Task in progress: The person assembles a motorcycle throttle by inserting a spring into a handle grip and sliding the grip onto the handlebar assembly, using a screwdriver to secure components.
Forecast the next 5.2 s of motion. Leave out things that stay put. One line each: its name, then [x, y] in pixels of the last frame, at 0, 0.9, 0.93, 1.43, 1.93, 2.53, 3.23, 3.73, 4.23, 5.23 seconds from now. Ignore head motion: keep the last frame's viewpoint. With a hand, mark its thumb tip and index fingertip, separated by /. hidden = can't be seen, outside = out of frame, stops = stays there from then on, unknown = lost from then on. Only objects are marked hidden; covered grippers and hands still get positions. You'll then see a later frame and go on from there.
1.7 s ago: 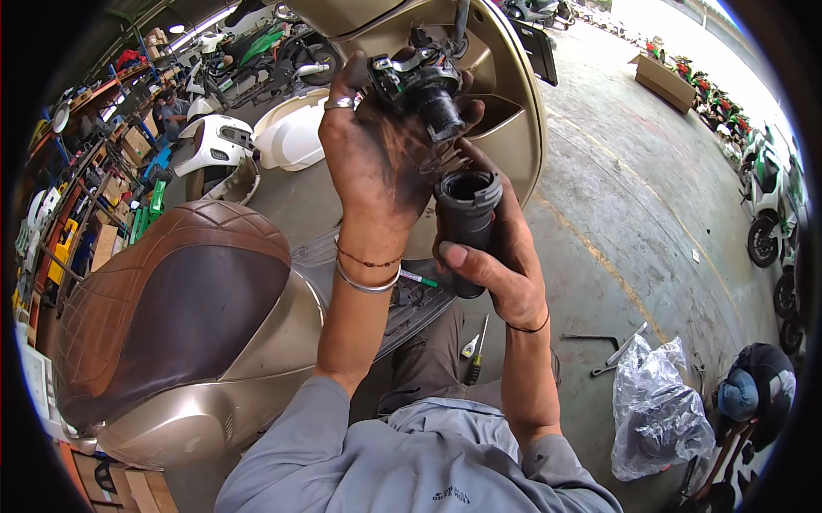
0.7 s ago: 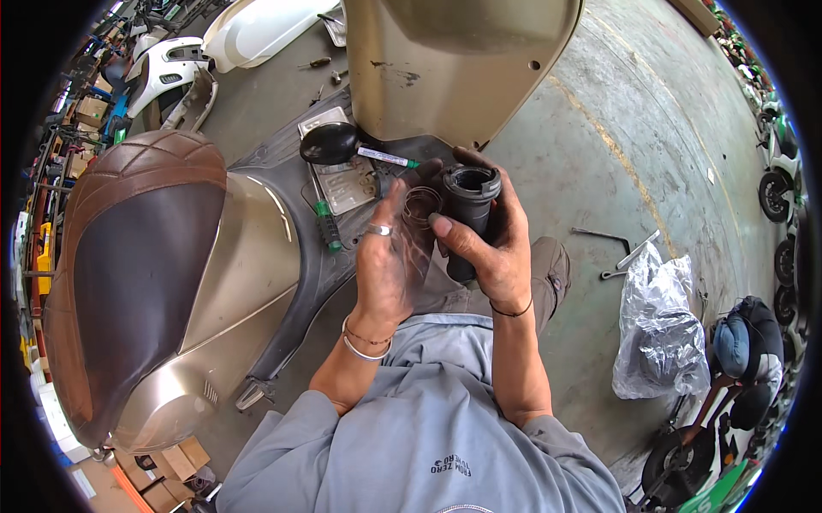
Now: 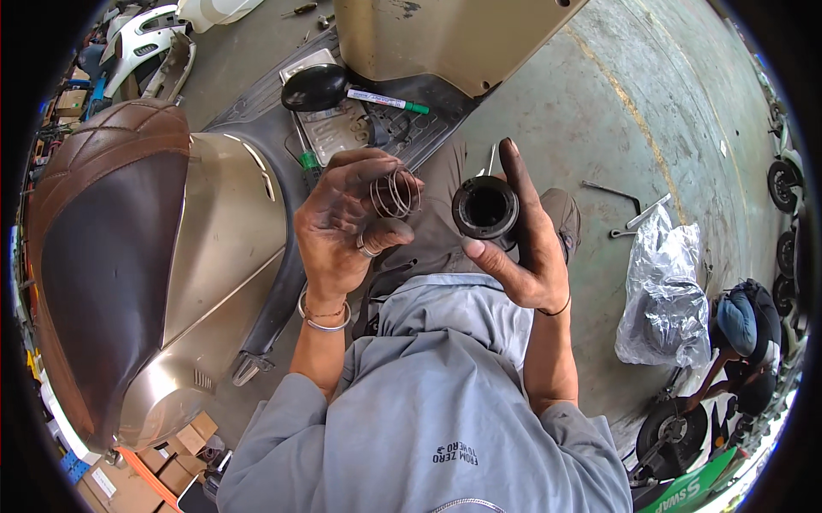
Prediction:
black throttle grip: [488, 214] [441, 209] [437, 212] [487, 187] [480, 181] [474, 175] [477, 173] [482, 174] [500, 170] [560, 107]
metal coil spring: [394, 194] [373, 212] [374, 213] [399, 174] [433, 168] [445, 152] [459, 152] [463, 159] [437, 136] outside
left hand: [414, 243]/[388, 161] [368, 246]/[363, 193] [365, 239]/[359, 187] [398, 211]/[386, 152] [435, 193]/[405, 147] [450, 173]/[424, 136] [463, 168]/[438, 134] [466, 177]/[441, 140] [434, 150]/[410, 111] outside
right hand: [463, 249]/[497, 150] [450, 242]/[435, 192] [446, 241]/[434, 188] [498, 200]/[478, 165] [497, 189]/[477, 180] [490, 181]/[471, 175] [489, 174]/[472, 165] [494, 179]/[477, 168] [510, 181]/[492, 162] [584, 154]/[566, 79]

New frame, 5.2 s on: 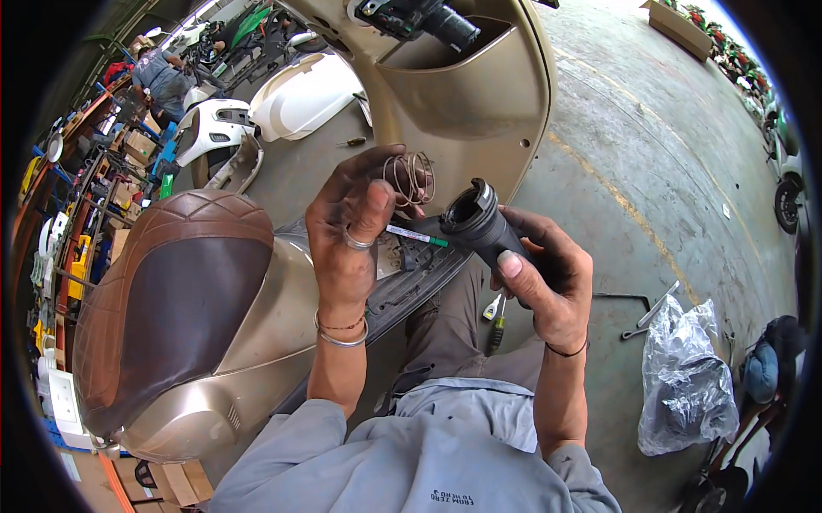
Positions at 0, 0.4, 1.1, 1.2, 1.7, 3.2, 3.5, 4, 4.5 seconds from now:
black throttle grip: [489, 235] [484, 264] [477, 274] [479, 277] [471, 274] [472, 287] [479, 283] [473, 281] [464, 284]
metal coil spring: [408, 180] [433, 215] [432, 240] [433, 245] [448, 268] [415, 277] [391, 277] [422, 278] [435, 270]
left hand: [380, 188]/[394, 148] [425, 237]/[408, 175] [450, 253]/[418, 214] [452, 257]/[421, 218] [453, 305]/[438, 233] [437, 320]/[414, 245] [417, 330]/[382, 244] [447, 328]/[410, 245] [456, 308]/[427, 242]
right hand: [499, 259]/[499, 216] [494, 277]/[479, 238] [454, 305]/[478, 253] [453, 302]/[480, 252] [461, 313]/[482, 259] [478, 317]/[465, 268] [498, 307]/[463, 269] [488, 303]/[453, 274] [479, 303]/[453, 269]

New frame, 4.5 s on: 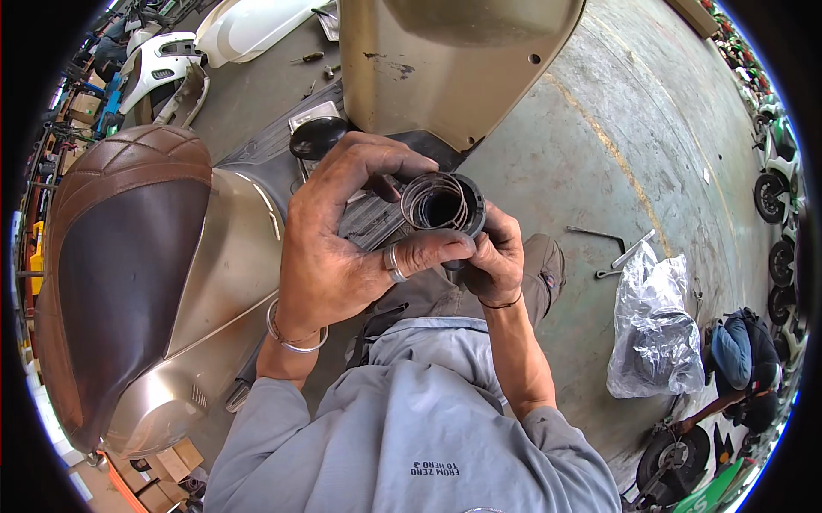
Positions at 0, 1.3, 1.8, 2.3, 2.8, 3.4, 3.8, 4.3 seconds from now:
metal coil spring: [434, 204] [481, 197] [479, 194] [483, 187] [473, 156] [467, 152] [466, 148] [450, 165]
left hand: [464, 256]/[423, 165] [501, 224]/[461, 176] [497, 214]/[455, 176] [509, 211]/[466, 174] [473, 163]/[456, 138] [454, 157]/[439, 146] [457, 159]/[438, 144] [444, 153]/[447, 121]
right hand: [482, 244]/[442, 197] [504, 247]/[451, 198] [505, 240]/[456, 204] [500, 236]/[459, 210] [502, 211]/[450, 181] [502, 211]/[447, 182] [502, 212]/[446, 183] [496, 220]/[461, 186]

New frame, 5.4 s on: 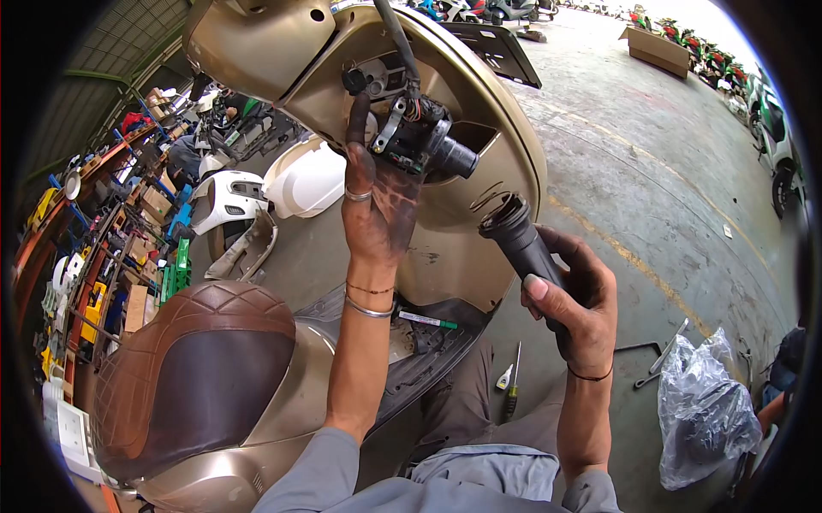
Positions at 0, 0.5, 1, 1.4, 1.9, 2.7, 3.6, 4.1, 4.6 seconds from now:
black throttle grip: [529, 259] [514, 256] [495, 245] [495, 190] [538, 204] [519, 218] [527, 249] [541, 226] [538, 219]
metal coil spring: [491, 201] [453, 209] [437, 189] [403, 112] [415, 107] [409, 98] [436, 133] [444, 130] [442, 126]
black throttle switch housing with cable: [419, 139] [381, 150] [393, 142] [377, 96] [390, 87] [378, 85] [394, 106] stops
left hand: [354, 146]/[377, 101] [264, 123]/[377, 84] [273, 98]/[368, 76] [284, 35]/[388, 17] [302, 12]/[408, 24] [272, 23]/[415, 35] [309, 63]/[394, 55] [307, 67]/[396, 64] [305, 69]/[393, 56]
right hand: [539, 280]/[539, 234] [537, 288]/[540, 239] [504, 278]/[519, 226] [520, 221]/[535, 160] [528, 229]/[555, 147] [566, 222]/[558, 164] [578, 233]/[530, 209] [530, 264]/[566, 202] [518, 272]/[558, 202]

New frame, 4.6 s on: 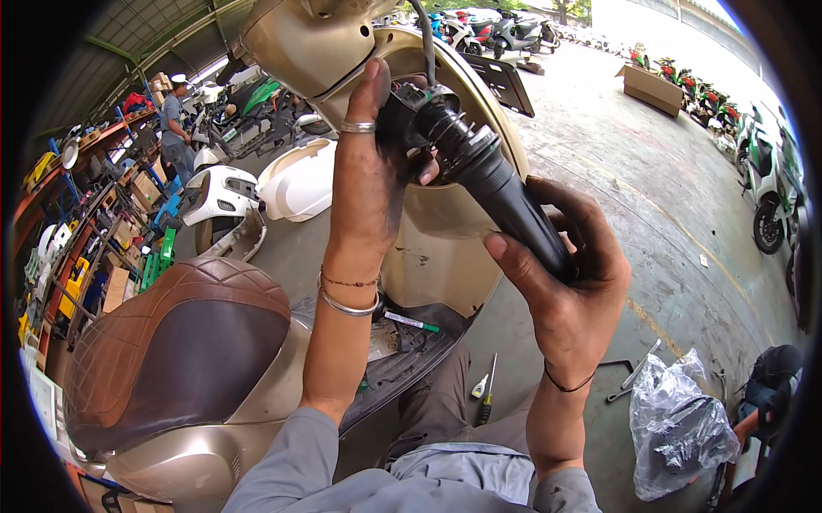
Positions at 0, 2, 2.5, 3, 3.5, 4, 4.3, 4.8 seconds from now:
black throttle grip: [516, 205] [495, 201] [482, 204] [472, 209] [502, 203] [500, 203] [478, 219] [465, 226]
metal coil spring: [450, 132] [436, 137] [423, 145] [414, 149] [445, 142] [439, 141] [431, 153] [419, 172]
black throttle switch housing with cable: [417, 114] [412, 125] [402, 130] [394, 135] [420, 128] [415, 128] [397, 138] [389, 144]
left hand: [355, 75]/[417, 76] [354, 89]/[410, 85] [339, 104]/[404, 88] [323, 117]/[404, 93] [350, 90]/[406, 89] [357, 94]/[410, 96] [330, 106]/[401, 91] [310, 134]/[386, 90]
right hand: [499, 246]/[532, 194] [487, 239]/[515, 191] [485, 249]/[501, 216] [477, 252]/[500, 220] [492, 238]/[521, 195] [489, 239]/[525, 190] [474, 250]/[504, 200] [460, 260]/[483, 222]

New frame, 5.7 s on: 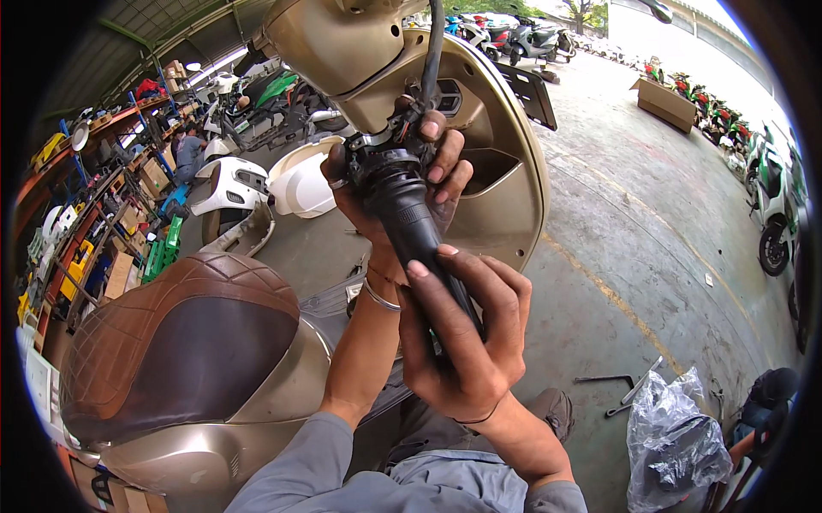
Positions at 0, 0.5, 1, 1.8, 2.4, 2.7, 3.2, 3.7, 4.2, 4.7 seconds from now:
black throttle grip: [419, 244] [451, 239] [485, 230] [512, 236] [494, 205] [502, 219] [494, 227] [485, 234] stops
metal coil spring: hidden hidden [436, 161] [474, 167] hidden hidden hidden hidden hidden hidden
black throttle switch housing with cable: [383, 156] [399, 144] [416, 141] [453, 152] [429, 124] [433, 125] [429, 129] [419, 128] [422, 133] [422, 135]
left hand: [323, 152]/[415, 102] [332, 123]/[433, 102] [347, 119]/[424, 99] [383, 116]/[446, 104] [383, 79]/[442, 94] [380, 82]/[440, 96] [376, 85]/[438, 93] [362, 96]/[421, 86] [367, 93]/[434, 98] [363, 96]/[438, 104]
right hand: [417, 295]/[430, 259] [438, 271]/[477, 216] [493, 266]/[502, 227] [522, 263]/[523, 221] [504, 247]/[520, 201] [493, 258]/[526, 202] [487, 264]/[520, 196] [478, 269]/[508, 197] [485, 273]/[507, 194] [493, 268]/[498, 194]

